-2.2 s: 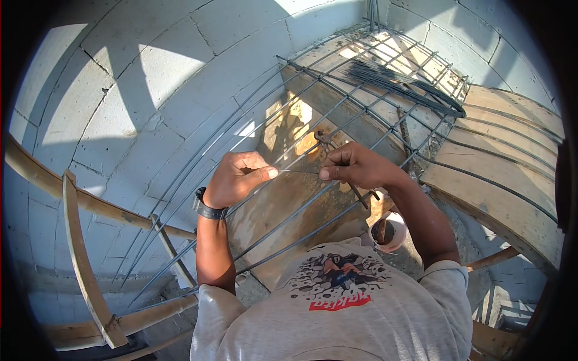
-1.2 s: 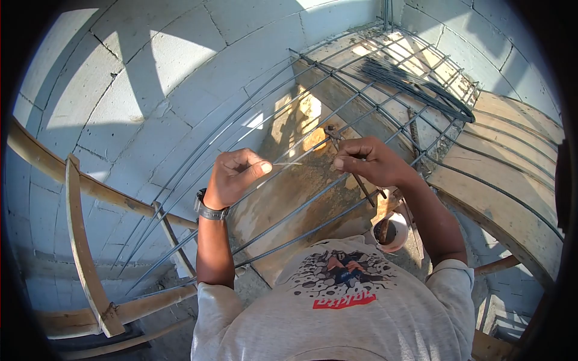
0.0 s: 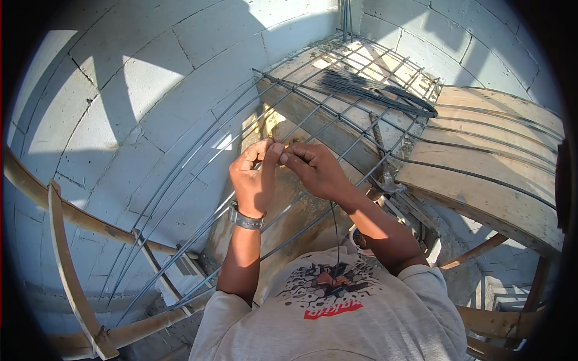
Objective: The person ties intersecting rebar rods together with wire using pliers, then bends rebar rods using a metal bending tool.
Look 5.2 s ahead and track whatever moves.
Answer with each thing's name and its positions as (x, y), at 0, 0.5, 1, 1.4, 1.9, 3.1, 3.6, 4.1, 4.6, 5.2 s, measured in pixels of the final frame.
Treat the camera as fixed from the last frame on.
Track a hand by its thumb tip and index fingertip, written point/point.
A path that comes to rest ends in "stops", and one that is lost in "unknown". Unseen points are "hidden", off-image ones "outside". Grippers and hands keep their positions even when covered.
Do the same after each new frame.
piece of thin tie wire: (331, 203) (301, 195) (329, 93) (333, 102) (329, 99) (335, 103) (321, 102) (320, 103) stops
left hand: (276, 147)/(276, 143) (251, 132)/(259, 130) (313, 115)/(302, 107) (317, 107)/(310, 108) (312, 106)/(306, 106) (313, 115)/(305, 109) (311, 107)/(304, 104) (314, 103)/(306, 113) (313, 105)/(307, 105) (311, 103)/(308, 100)
right hand: (283, 156)/(281, 159) (272, 149)/(261, 161) (364, 84)/(358, 82) (354, 96)/(349, 99) (350, 91)/(346, 96) (352, 99)/(350, 104) (331, 99)/(331, 103) (328, 103)/(326, 108) (326, 101)/(325, 107) (323, 103)/(322, 108)

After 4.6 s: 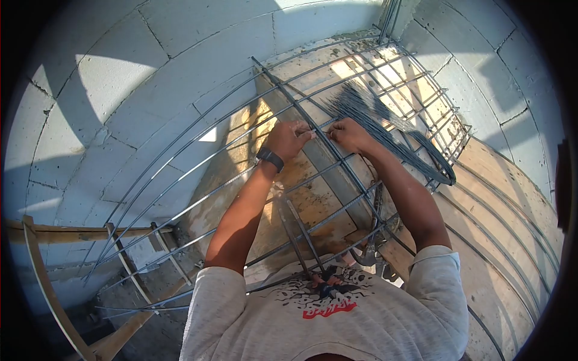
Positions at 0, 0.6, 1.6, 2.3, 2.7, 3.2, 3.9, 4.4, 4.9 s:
piece of thin tie wire: (322, 132) (319, 130) (326, 127) (299, 119) (300, 117) (302, 114) (315, 117) (322, 121) (323, 123)
left hand: (314, 136)/(308, 131) (312, 134)/(310, 128) (309, 135)/(316, 126) (314, 128)/(309, 124) (314, 127)/(307, 115) (315, 127)/(300, 107) (312, 125)/(311, 119) (313, 124)/(311, 120) (316, 127)/(314, 123)
right hand: (333, 134)/(330, 138) (328, 133)/(325, 136) (337, 131)/(343, 135) (310, 117)/(312, 114) (315, 126)/(313, 122) (309, 105)/(311, 104) (331, 115)/(335, 111) (341, 134)/(340, 133) (338, 140)/(338, 137)

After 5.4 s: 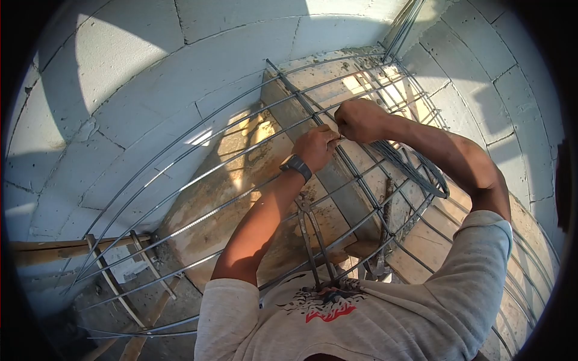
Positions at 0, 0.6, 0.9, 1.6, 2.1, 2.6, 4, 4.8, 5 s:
long-handled steel pliers: (312, 236) (312, 236) (306, 240) (387, 147) (370, 122) (367, 123) (370, 155) (365, 136) (374, 149)
piece of thin tie wire: (339, 134) (350, 122) (348, 123) (348, 130) (346, 124) (348, 124) (347, 161) (355, 174) (356, 162)
right hand: (346, 130)/(348, 127) (333, 190)/(348, 174) (297, 254)/(319, 231) (407, 160)/(396, 143) (385, 126)/(363, 105) (382, 119)/(370, 104) (376, 182)/(393, 180) (363, 141)/(394, 138) (372, 135)/(400, 165)

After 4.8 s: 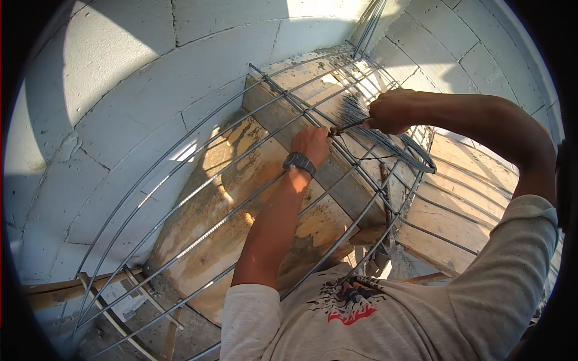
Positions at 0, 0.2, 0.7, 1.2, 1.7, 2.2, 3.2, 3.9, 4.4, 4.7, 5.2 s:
long-handled steel pliers: (359, 124) (368, 135) (362, 127) (359, 120) (359, 120) (361, 132) (358, 119) (365, 115) (337, 101) (348, 95) (342, 83)
piece of thin tie wire: (359, 158) (358, 148) (357, 148) (336, 104) (332, 98) (345, 127) (353, 142) (363, 153) (365, 145) stops
left hand: (330, 139)/(322, 138) (330, 140)/(322, 140) (332, 139)/(323, 138) (329, 139)/(322, 136) (330, 140)/(324, 138) (329, 141)/(323, 139) (329, 140)/(323, 138) (330, 138)/(323, 137) (330, 139)/(322, 134) (348, 111)/(326, 90) (347, 95)/(342, 102)
right hand: (363, 126)/(388, 120) (368, 120)/(398, 143) (384, 126)/(371, 111) (380, 126)/(374, 100) (371, 121)/(387, 109) (371, 126)/(399, 141) (383, 112)/(367, 95) (389, 120)/(395, 116) (352, 90)/(346, 73) (363, 93)/(356, 78) (420, 162)/(419, 146)

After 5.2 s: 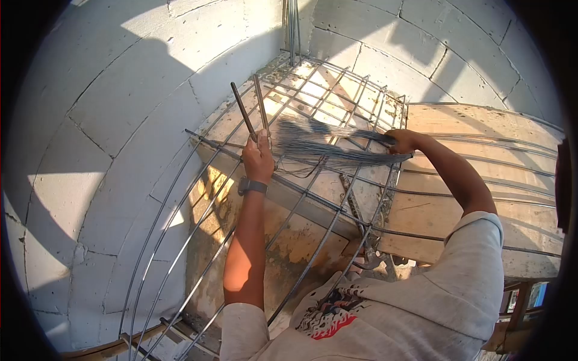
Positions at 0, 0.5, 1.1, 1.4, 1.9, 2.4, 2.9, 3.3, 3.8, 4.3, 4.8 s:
long-handled steel pliers: (256, 119) (255, 120) (254, 121) (256, 117) (257, 122) (294, 144) (294, 147) (295, 150) (293, 151) (284, 145) (284, 151)
piece of thin tie wire: (303, 175) (303, 175) (303, 175) (303, 175) (303, 175) (282, 189) (278, 189) (286, 180) (268, 134) (264, 136) (263, 142)
folded bundle of tie wires: (341, 144) (404, 91) (354, 103) (365, 118) stops
left hand: (263, 131)/(267, 136) (261, 130)/(272, 138) (262, 130)/(271, 140) (265, 130)/(272, 140) (266, 130)/(271, 140) (243, 131)/(269, 134) (263, 163)/(260, 157) (279, 182)/(283, 187) (285, 180)/(293, 181) (291, 187)/(285, 186) (276, 181)/(273, 177)
right hand: (391, 151)/(387, 133) (453, 74)/(457, 69) (380, 110)/(376, 104) (320, 147)/(301, 138) (257, 112)/(241, 117) (316, 123)/(302, 120) (308, 132)/(301, 121) (307, 141)/(288, 127) (307, 143)/(288, 132) (294, 136)/(282, 113) (294, 132)/(283, 120)

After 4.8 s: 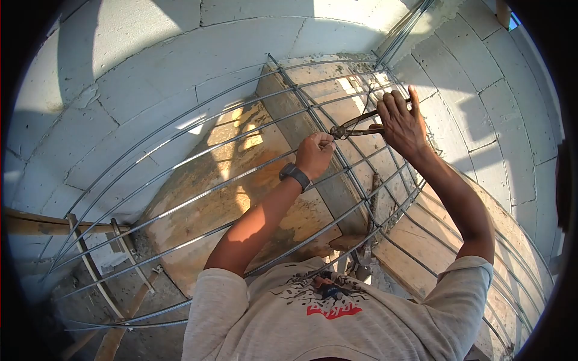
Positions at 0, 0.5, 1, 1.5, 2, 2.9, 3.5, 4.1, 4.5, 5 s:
long-handled steel pliers: (365, 125) (360, 118) (365, 141) (366, 144) (368, 144) (364, 127) (362, 129) (357, 115) (356, 115) (360, 129)
piece of thin tie wire: (366, 106) (360, 98) (361, 137) (366, 141) (369, 137) (364, 132) (366, 136) (360, 115) (354, 109) (332, 100)
left hand: (332, 144)/(330, 140) (324, 133)/(324, 124) (324, 137)/(322, 136) stops
right hand: (381, 117)/(381, 103) (374, 102)/(379, 96) (389, 146)/(392, 140) (395, 154)/(396, 144) (395, 159)/(398, 148) (385, 125)/(381, 108) (379, 127)/(380, 110) (374, 101)/(368, 88) (371, 101)/(370, 91) (385, 131)/(392, 127)

